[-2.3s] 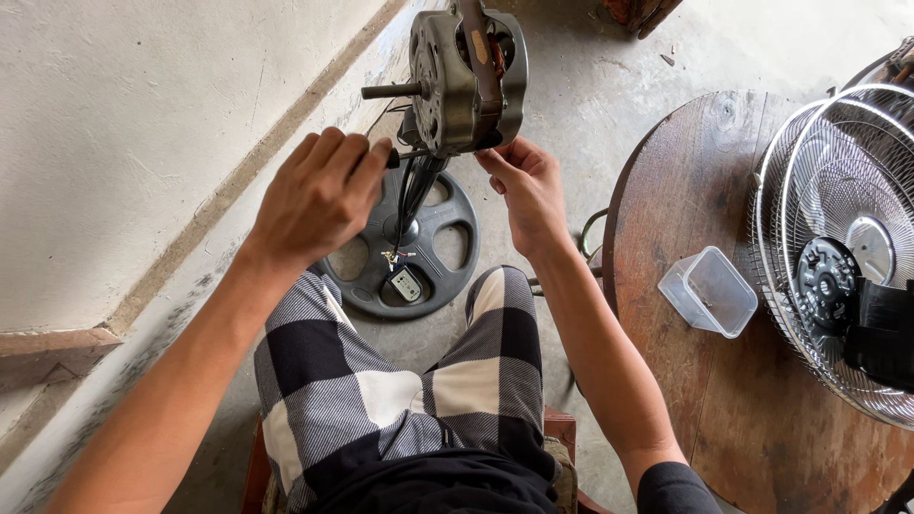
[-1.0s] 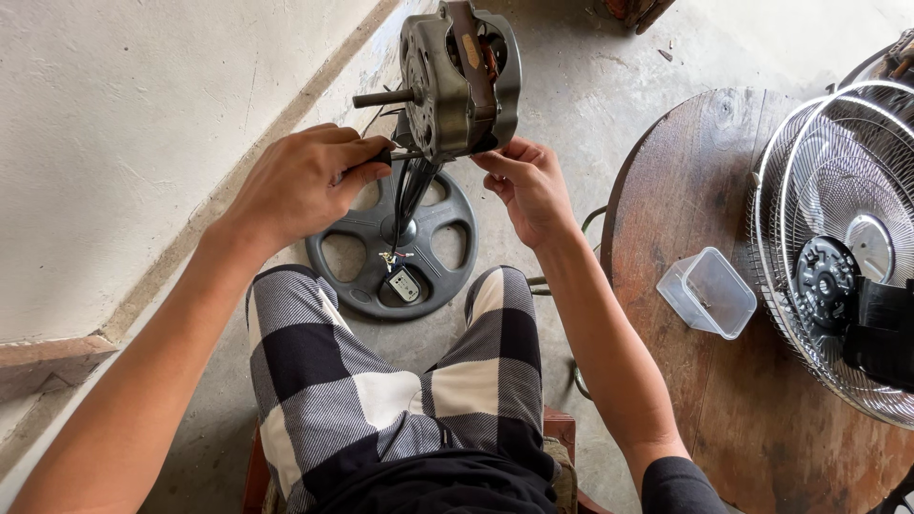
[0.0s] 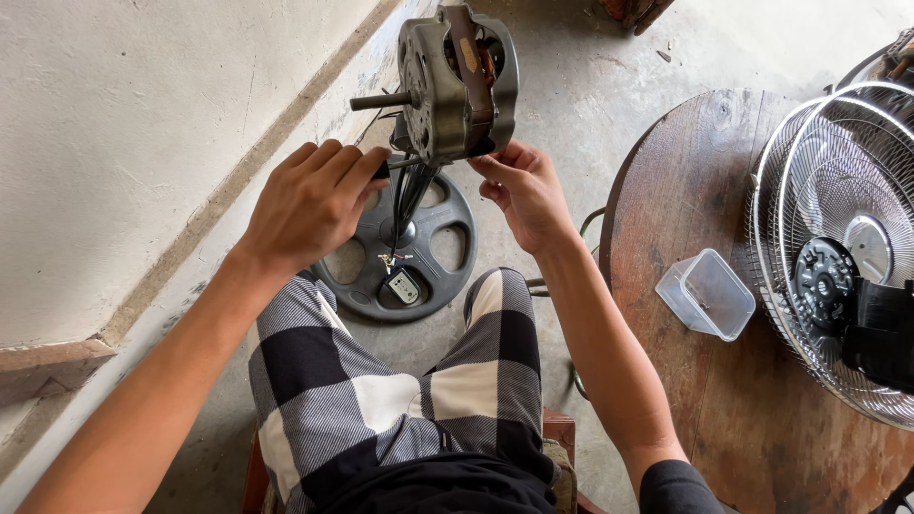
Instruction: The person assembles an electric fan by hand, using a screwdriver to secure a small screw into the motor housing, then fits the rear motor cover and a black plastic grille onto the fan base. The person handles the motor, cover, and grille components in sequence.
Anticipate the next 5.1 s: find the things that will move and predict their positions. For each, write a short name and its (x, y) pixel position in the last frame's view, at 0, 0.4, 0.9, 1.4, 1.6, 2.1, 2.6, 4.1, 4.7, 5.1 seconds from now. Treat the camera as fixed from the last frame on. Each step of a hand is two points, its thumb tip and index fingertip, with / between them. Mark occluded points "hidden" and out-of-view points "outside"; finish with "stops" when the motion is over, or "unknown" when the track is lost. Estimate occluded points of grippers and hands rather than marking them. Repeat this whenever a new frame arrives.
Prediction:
left hand: (382, 181)/(380, 156) (389, 162)/(371, 169) (395, 164)/(396, 166) (400, 177)/(396, 164) (397, 180)/(393, 159) (385, 171)/(391, 144) (388, 176)/(369, 169) (399, 179)/(381, 165) (386, 167)/(381, 149) (394, 166)/(372, 162)

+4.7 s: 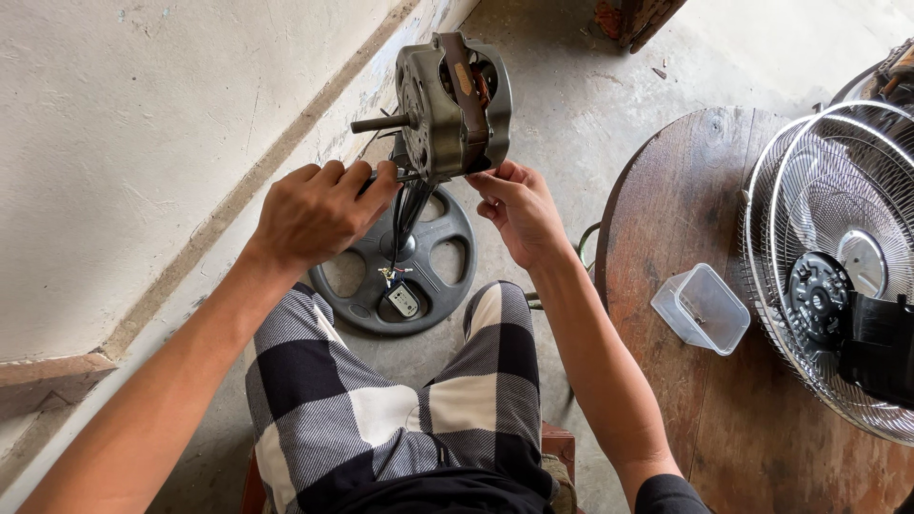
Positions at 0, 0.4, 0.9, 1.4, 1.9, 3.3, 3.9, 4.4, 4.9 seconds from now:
black-handled screwdriver: (391, 178) (375, 176) (369, 174) (378, 179) (385, 183) (378, 181) (395, 180) (392, 177) (377, 186)
left hand: (386, 183)/(381, 166) (394, 183)/(373, 179) (393, 187)/(369, 187) (390, 193)/(384, 182) (387, 197)/(380, 176) (394, 191)/(385, 197) (392, 194)/(396, 181) (372, 181)/(392, 167) (377, 187)/(393, 169)

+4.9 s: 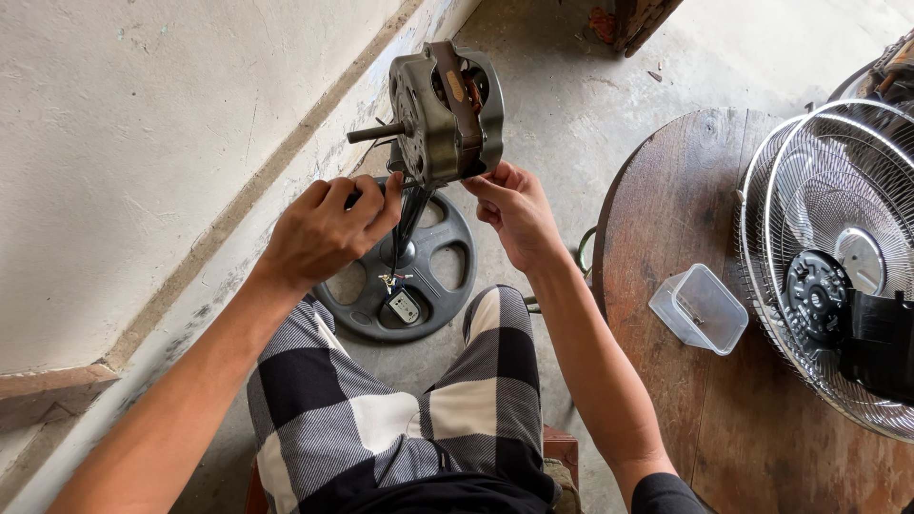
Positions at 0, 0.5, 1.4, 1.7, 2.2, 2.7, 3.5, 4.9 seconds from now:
black-handled screwdriver: (374, 193) (378, 188) (373, 182) (374, 186) (393, 185) (391, 187) (374, 188) (387, 193)
left hand: (374, 193)/(390, 176) (394, 205)/(381, 187) (390, 195)/(384, 189) (395, 191)/(387, 195) (398, 197)/(391, 195) (395, 193)/(384, 176) (394, 192)/(385, 195) (401, 209)/(388, 183)

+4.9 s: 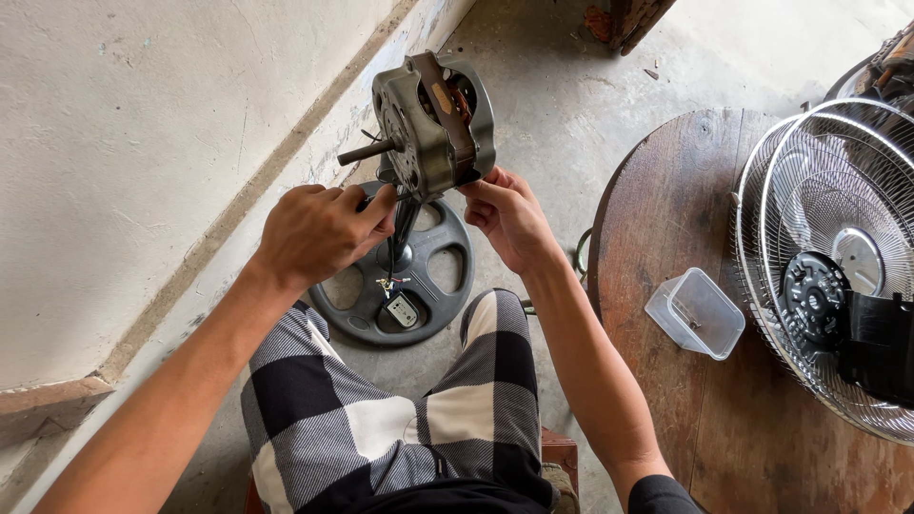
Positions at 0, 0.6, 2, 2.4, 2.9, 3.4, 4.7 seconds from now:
black-handled screwdriver: (380, 201) (374, 209) (371, 213) (368, 202) (381, 202) (378, 196) (444, 248)
left hand: (395, 217)/(381, 191) (388, 212)/(374, 190) (392, 214)/(386, 216) (393, 201)/(391, 227) (397, 211)/(382, 215) (401, 217)/(376, 199) (440, 248)/(448, 248)
right hand: (465, 178)/(473, 184) (462, 180)/(475, 190) (461, 181)/(458, 182) (460, 185)/(459, 185) (463, 179)/(466, 177) (461, 180)/(465, 178) (492, 238)/(480, 234)

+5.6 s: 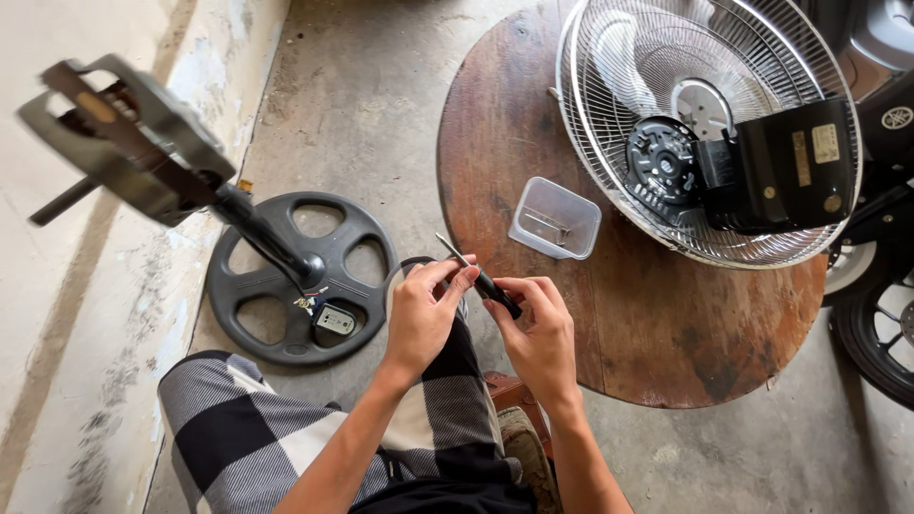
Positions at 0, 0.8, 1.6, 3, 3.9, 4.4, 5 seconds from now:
black-handled screwdriver: (483, 281) (522, 270) (523, 263) (490, 299) stops
metal fan motor: (126, 140) (126, 140) (126, 140) (182, 164) (198, 156) stops
left hand: (474, 276)/(469, 261) (494, 271)/(488, 260) (437, 286)/(433, 275) (109, 242)/(108, 237) (222, 274)/(227, 258) (151, 208)/(124, 188) (161, 193)/(146, 208)
right hand: (489, 303)/(499, 280) (527, 298)/(538, 277) (521, 300)/(538, 279) (230, 253)/(240, 208) (274, 183)/(283, 147) (265, 176)/(275, 133) (259, 168)/(274, 137)

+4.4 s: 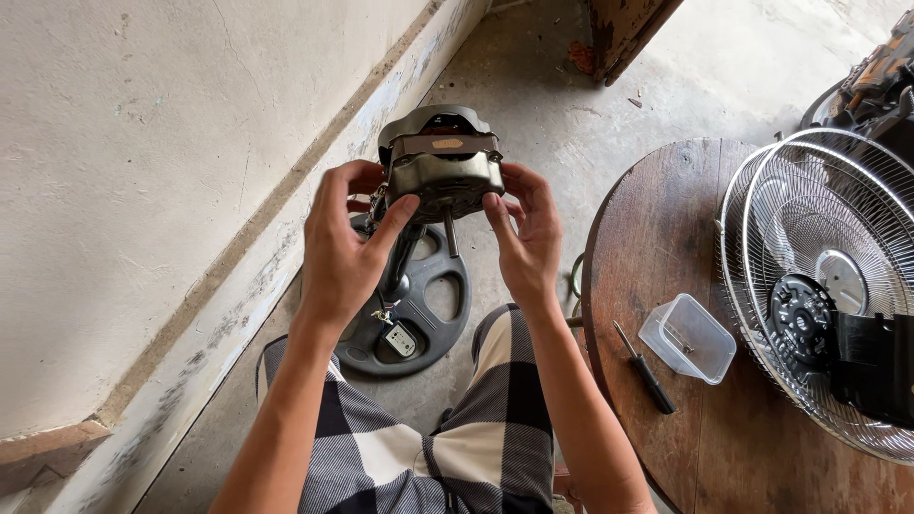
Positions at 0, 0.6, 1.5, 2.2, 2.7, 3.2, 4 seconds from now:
left hand: (411, 203)/(383, 177) (415, 191)/(385, 196) (386, 103)/(424, 122) (390, 113)/(415, 136) (387, 121)/(416, 132) (393, 136)/(408, 132) (387, 214)/(375, 154)
right hand: (486, 201)/(502, 169) (481, 193)/(494, 170) (519, 127)/(464, 110) (516, 129)/(472, 137) (526, 149)/(472, 126) (524, 133)/(475, 132) (515, 192)/(493, 147)

